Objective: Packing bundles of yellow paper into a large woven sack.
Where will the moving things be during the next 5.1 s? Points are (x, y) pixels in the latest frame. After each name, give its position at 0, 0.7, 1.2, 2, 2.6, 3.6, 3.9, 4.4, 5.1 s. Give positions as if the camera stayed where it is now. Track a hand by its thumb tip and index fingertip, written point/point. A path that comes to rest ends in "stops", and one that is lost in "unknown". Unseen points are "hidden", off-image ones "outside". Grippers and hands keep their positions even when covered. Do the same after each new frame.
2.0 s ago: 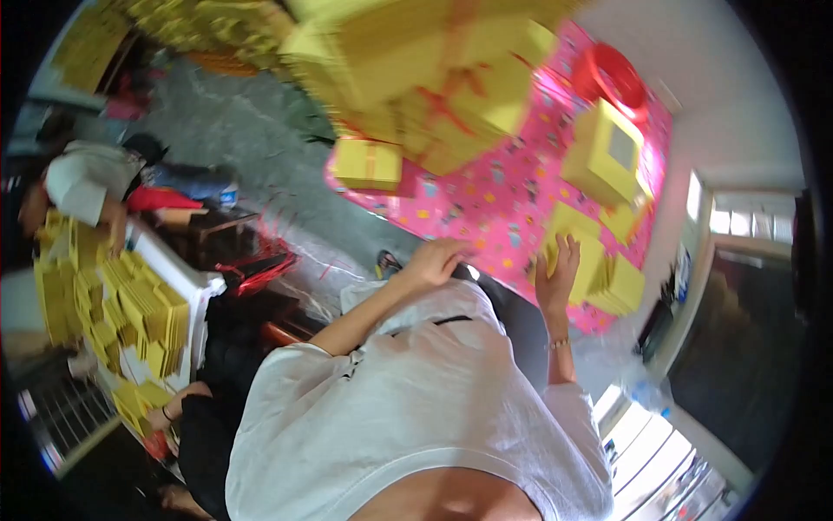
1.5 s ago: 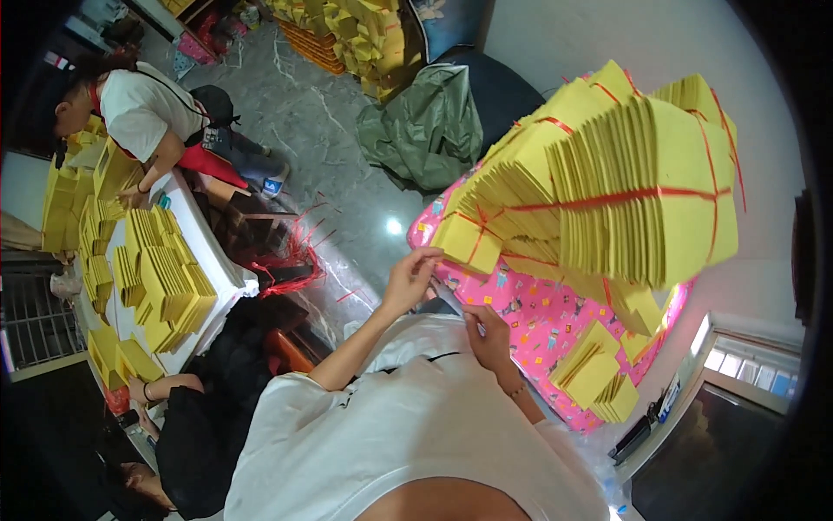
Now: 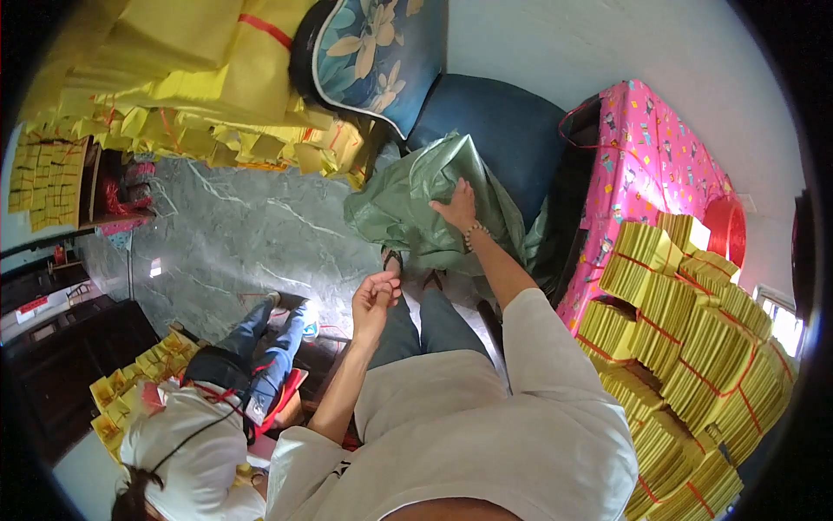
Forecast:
green woven sack: (436, 206) (460, 246) (409, 244) (499, 239) (485, 280) (465, 286) (445, 273) (448, 255) (490, 211)
left hand: (389, 283)/(392, 274) (408, 245)/(408, 235) (412, 211)/(408, 211) (520, 194)/(515, 214) (467, 208)/(480, 157) (475, 231)/(483, 250) (466, 222)/(488, 236) (503, 162)/(527, 146) (433, 192)/(450, 176)
right hand: (434, 204)/(459, 182) (393, 279)/(393, 271) (462, 241)/(461, 216) (486, 249)/(473, 230) (488, 344)/(487, 325) (449, 343)/(477, 345) (416, 311)/(433, 317) (508, 310)/(523, 301) (544, 328)/(548, 303)

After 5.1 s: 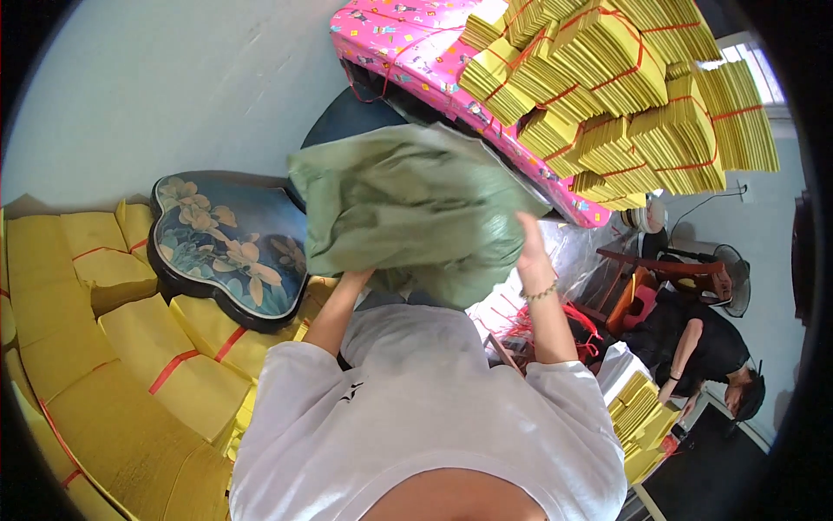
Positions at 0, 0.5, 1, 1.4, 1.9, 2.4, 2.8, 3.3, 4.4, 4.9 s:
green woven sack: (410, 208) (403, 202) (347, 171) (338, 178) (358, 168) (354, 173) (359, 173) (379, 186) stops
left hand: (381, 243)/(373, 224) (353, 265)/(347, 251) (342, 273)/(334, 266) (350, 193)/(343, 185) (301, 183)/(302, 178) (359, 215)/(355, 201) (353, 209)/(354, 204) (341, 189)/(331, 180) (348, 158)/(340, 151) (352, 168)/(341, 162)
right hand: (510, 213)/(492, 202) (493, 138)/(477, 123) (384, 80)/(375, 80) (377, 109)/(395, 83) (423, 169)/(430, 163) (372, 181)/(369, 174) (375, 158)/(373, 152) (412, 186)/(410, 179) (388, 172)/(390, 168) (391, 165)/(390, 152)

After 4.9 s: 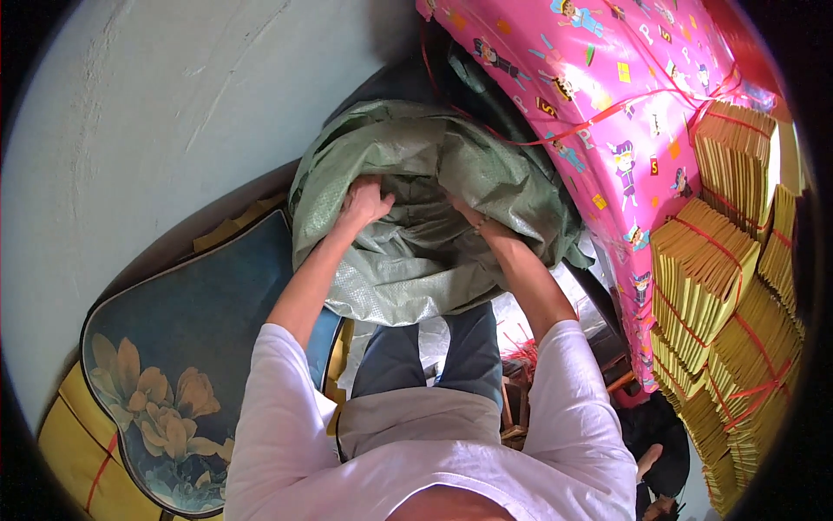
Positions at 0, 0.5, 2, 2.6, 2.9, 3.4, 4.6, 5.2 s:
green woven sack: (423, 211) (412, 219) (406, 211) (406, 211) (406, 211) (406, 211) (406, 211) (419, 198)
yellow paper bundle with red tie: hidden hidden hidden hidden hidden (497, 362) (381, 225) (358, 200)
right hand: (448, 182)/(451, 163) (405, 199)/(408, 191) unknown

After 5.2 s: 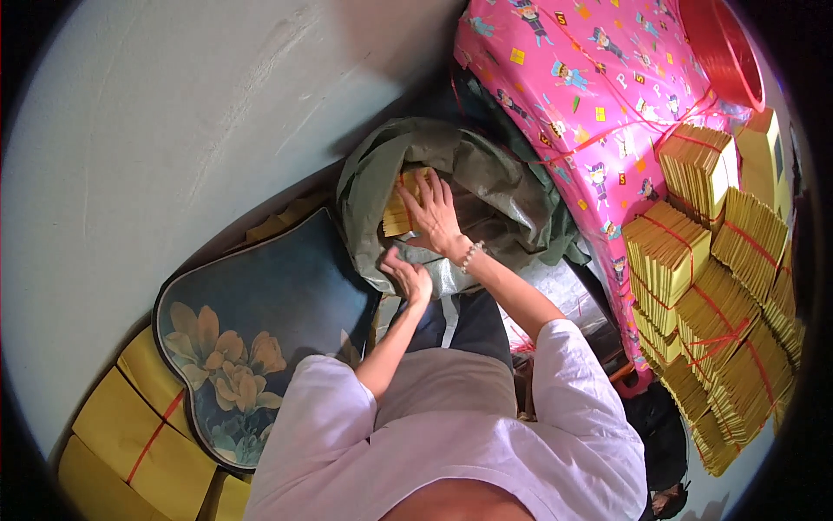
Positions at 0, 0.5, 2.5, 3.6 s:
green woven sack: (449, 202) (443, 206) (431, 200) (570, 453)
yellow paper bundle with red tie: (405, 202) (395, 196) (401, 179) (401, 179)
left hand: (414, 263)/(398, 246) (424, 262)/(422, 225) (431, 235)/(432, 219) unknown
right hand: (414, 238)/(407, 183) (406, 210)/(386, 172) (445, 253)/(448, 229) unknown

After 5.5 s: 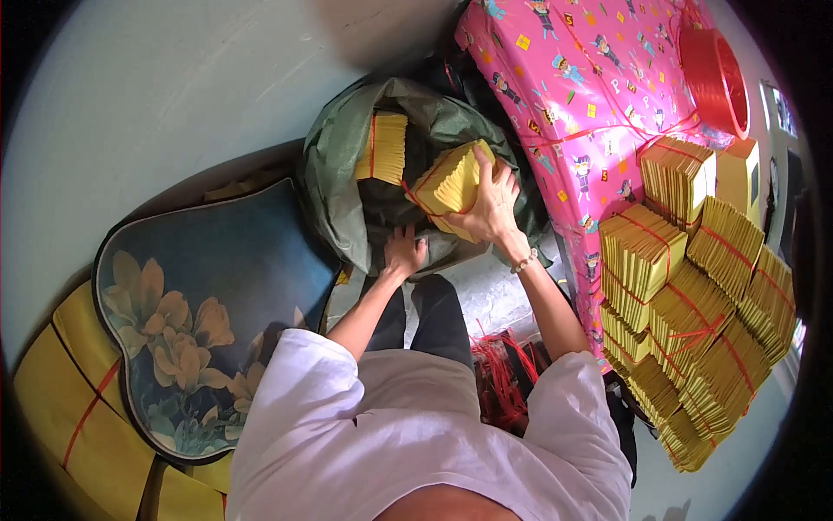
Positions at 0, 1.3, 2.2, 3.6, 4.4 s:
yellow paper bundle with red tie: (456, 189) (421, 120) (430, 159) (415, 169) (421, 159)
left hand: (422, 241)/(407, 216) (414, 240)/(422, 220) (420, 183)/(454, 144) (433, 174)/(426, 154) (323, 124)/(316, 112)
right hand: (448, 216)/(474, 146) (422, 155)/(402, 115) (452, 134)/(472, 121) (477, 181)/(486, 162) (375, 186)/(352, 136)

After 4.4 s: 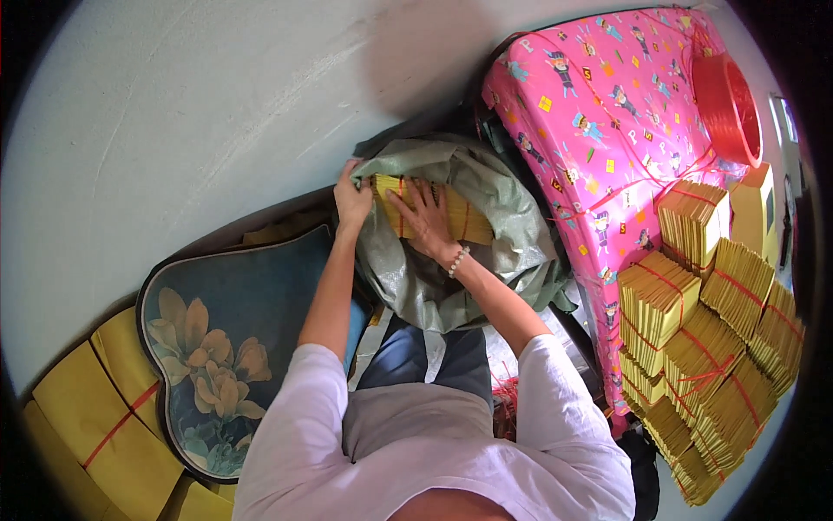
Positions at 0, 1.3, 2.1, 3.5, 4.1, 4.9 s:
green woven sack: (449, 234) (433, 230) (445, 230) (434, 231) (440, 230) (441, 236)
yellow paper bundle with red tie: (456, 215) hidden (459, 235) (454, 230) (459, 219) (465, 226)
left hand: (366, 179)/(359, 166) (349, 224)/(328, 214) (438, 221)/(452, 226) (425, 214)/(443, 216) (429, 206)/(445, 206) (437, 308)/(424, 268)
right hand: (412, 239)/(393, 192) (421, 244)/(413, 218) (485, 242)/(500, 226) (469, 247)/(477, 240) (470, 252)/(476, 245) (484, 322)/(493, 309)

